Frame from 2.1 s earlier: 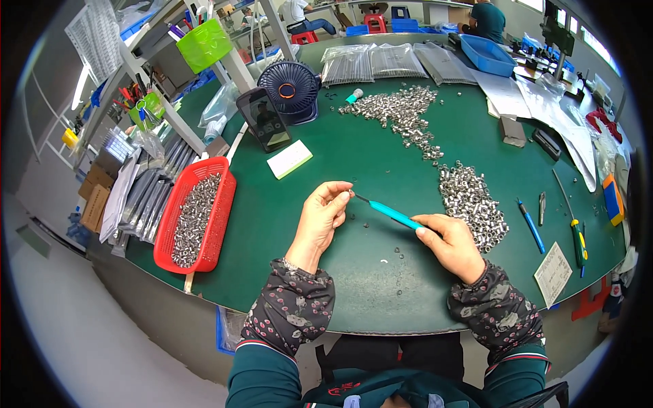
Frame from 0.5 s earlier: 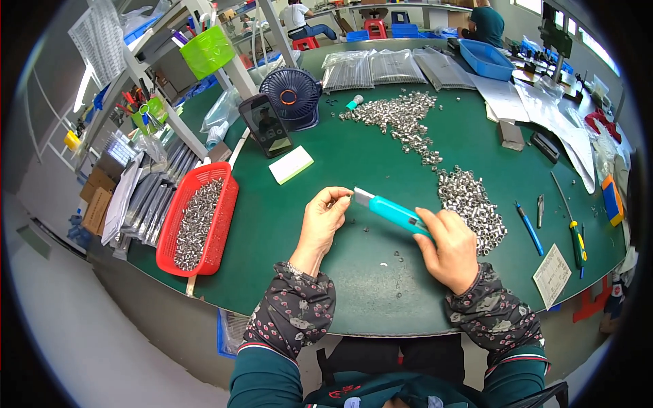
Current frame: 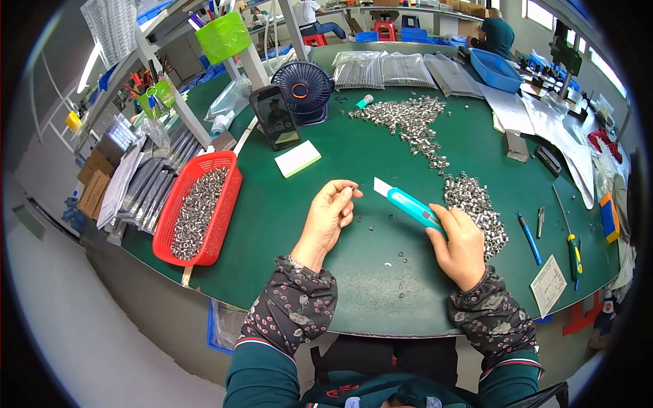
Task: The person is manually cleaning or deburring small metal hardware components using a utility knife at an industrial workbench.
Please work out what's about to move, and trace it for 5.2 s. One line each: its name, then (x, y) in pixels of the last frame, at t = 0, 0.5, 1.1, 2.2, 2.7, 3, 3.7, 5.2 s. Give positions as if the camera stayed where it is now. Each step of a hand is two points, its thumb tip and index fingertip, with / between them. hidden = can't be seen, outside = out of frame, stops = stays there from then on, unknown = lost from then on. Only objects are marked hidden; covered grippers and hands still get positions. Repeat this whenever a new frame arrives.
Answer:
teal utility knife: (412, 207) (403, 215) (402, 219) (402, 216) (415, 207) (456, 170) (489, 153) (398, 223)
handful of small metal parts: (354, 191) (357, 193) (358, 199) (356, 199) (355, 193) (346, 211) hidden (352, 199)
left hand: (350, 189)/(354, 186) (353, 194)/(359, 188) (356, 195)/(360, 194) (350, 191)/(357, 205) (348, 191)/(353, 194) (348, 200)/(351, 196) (431, 195)/(426, 190) (345, 194)/(351, 196)
right hand: (433, 232)/(436, 210) (428, 236)/(428, 220) (426, 236)/(426, 221) (431, 234)/(430, 214) (440, 228)/(439, 206) (467, 201)/(478, 180) (487, 183)/(498, 168) (420, 246)/(417, 222)

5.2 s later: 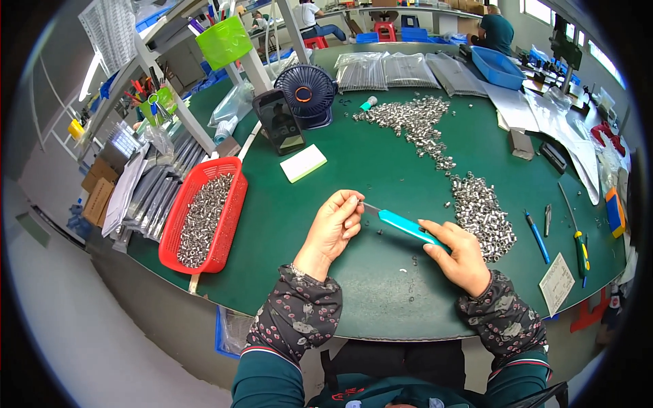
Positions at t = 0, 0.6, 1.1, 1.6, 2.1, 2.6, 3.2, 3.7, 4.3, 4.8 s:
teal utility knife: (406, 225) (405, 224) (411, 219) (409, 222) (407, 225) (406, 228) (418, 209) (422, 209) (413, 220) hidden
left hand: (353, 198)/(358, 199) (355, 199)/(363, 206) (351, 196)/(359, 203) (350, 197)/(360, 203) (350, 198)/(358, 199) (356, 200)/(361, 204) (352, 196)/(360, 213) (349, 194)/(357, 209) (359, 201)/(363, 199) (354, 200)/(361, 202)

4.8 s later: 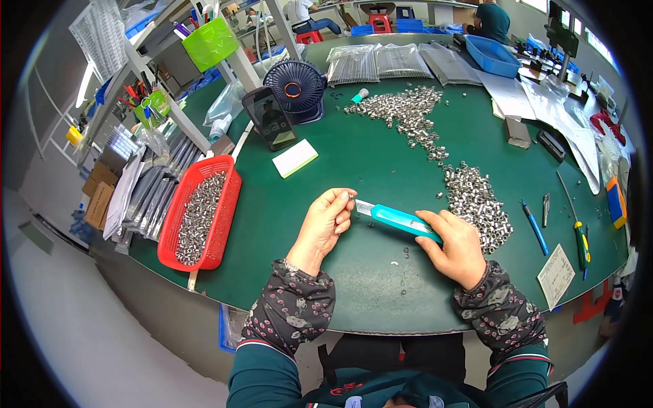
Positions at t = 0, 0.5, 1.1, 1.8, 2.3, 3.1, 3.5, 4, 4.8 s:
teal utility knife: hidden hidden (409, 200) (426, 191) (469, 144) (410, 202) (401, 217) (399, 218) (415, 202)
handful of small metal parts: (351, 196) (351, 199) (339, 211) hidden hidden hidden hidden hidden hidden
left hand: (344, 193)/(352, 195) (347, 195)/(354, 196) (339, 191)/(347, 200) (188, 172)/(200, 172) (420, 210)/(426, 193) (349, 197)/(351, 187) (349, 197)/(351, 191) (350, 195)/(354, 203) (351, 193)/(355, 190)

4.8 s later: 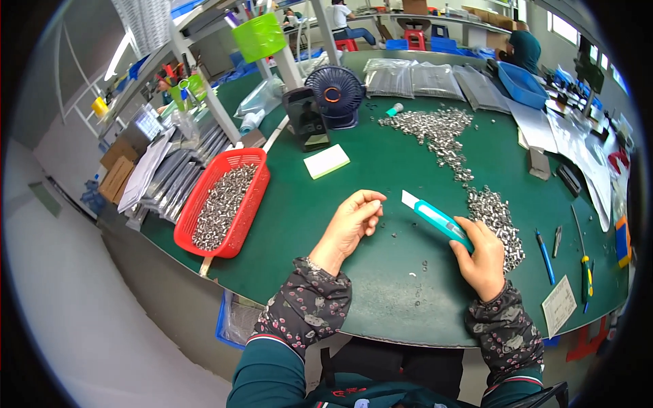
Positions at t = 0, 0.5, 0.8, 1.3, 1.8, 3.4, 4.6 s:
teal utility knife: (438, 219) (424, 228) (429, 229) (421, 234) stops
handful of small metal parts: (382, 201) (382, 203) (381, 200) (379, 207) (380, 214) (374, 205) (379, 208)
right hand: (458, 245)/(461, 223) (448, 253)/(449, 230) (448, 252)/(449, 230) (443, 257)/(444, 236) (446, 256)/(447, 232) (448, 254)/(448, 229) (445, 250)/(446, 228)

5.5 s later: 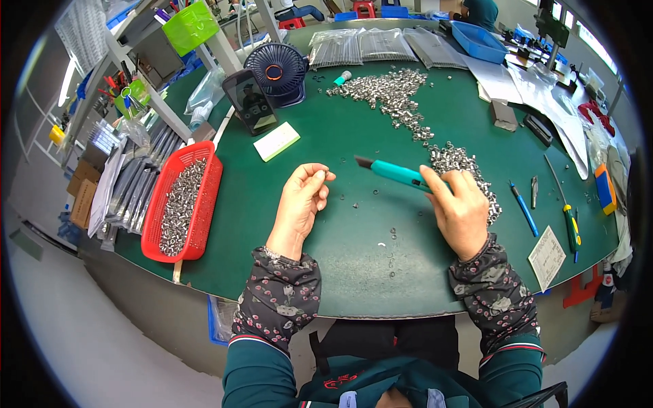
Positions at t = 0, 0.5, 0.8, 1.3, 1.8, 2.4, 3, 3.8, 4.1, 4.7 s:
teal utility knife: (399, 174) (386, 199) (385, 200) (385, 202) (387, 195) (396, 183) (386, 199) (386, 198) (384, 202) (383, 204)
handful of small metal parts: (325, 172) (331, 177) (332, 176) (336, 183) (330, 180) (330, 179) (330, 178) (332, 179) (331, 181) (334, 191)
left hand: (321, 170)/(325, 172) (323, 172)/(334, 173) (328, 175)/(336, 171) (331, 178)/(337, 178) (324, 172)/(334, 185) (325, 173)/(334, 186) (323, 171)/(333, 175) (325, 173)/(337, 179) (323, 172)/(336, 176) (329, 176)/(337, 188)
right hand: (437, 195)/(429, 172) (415, 219)/(414, 196) (412, 219)/(410, 198) (412, 221)/(409, 200) (418, 217)/(418, 190) (423, 211)/(424, 185) (412, 219)/(410, 198) (416, 218)/(415, 194) stops

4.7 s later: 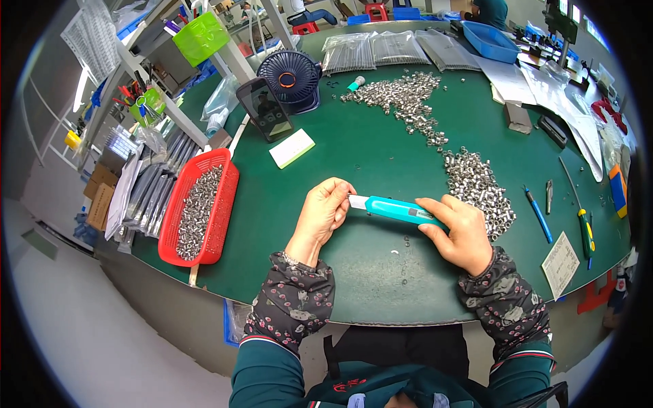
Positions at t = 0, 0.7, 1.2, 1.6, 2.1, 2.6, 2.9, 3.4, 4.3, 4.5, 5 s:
teal utility knife: (396, 209) (513, 113) (500, 119) (495, 118) (481, 119) (402, 196) (399, 207) (399, 204) (393, 207) (411, 189) (396, 206)
handful of small metal parts: (348, 196) hidden hidden hidden hidden (340, 182) (348, 185) (342, 183) (348, 192) (350, 188) (347, 185)
left hand: (343, 181)/(351, 193) (401, 177)/(402, 179) (445, 162)/(437, 159) (436, 167)/(430, 162) (423, 168)/(417, 167) (333, 182)/(339, 178) (341, 185)/(349, 179) (336, 180)/(347, 180) (343, 183)/(349, 193) (344, 182)/(352, 190) (340, 182)/(349, 179)
right hand: (429, 228)/(425, 203) (514, 155)/(511, 141) (506, 152)/(504, 139) (500, 154)/(500, 141) (488, 153)/(489, 141) (427, 220)/(425, 197) (424, 229)/(422, 206) (425, 226)/(423, 205) (428, 226)/(426, 201) (435, 215)/(438, 190) (426, 228)/(425, 204)

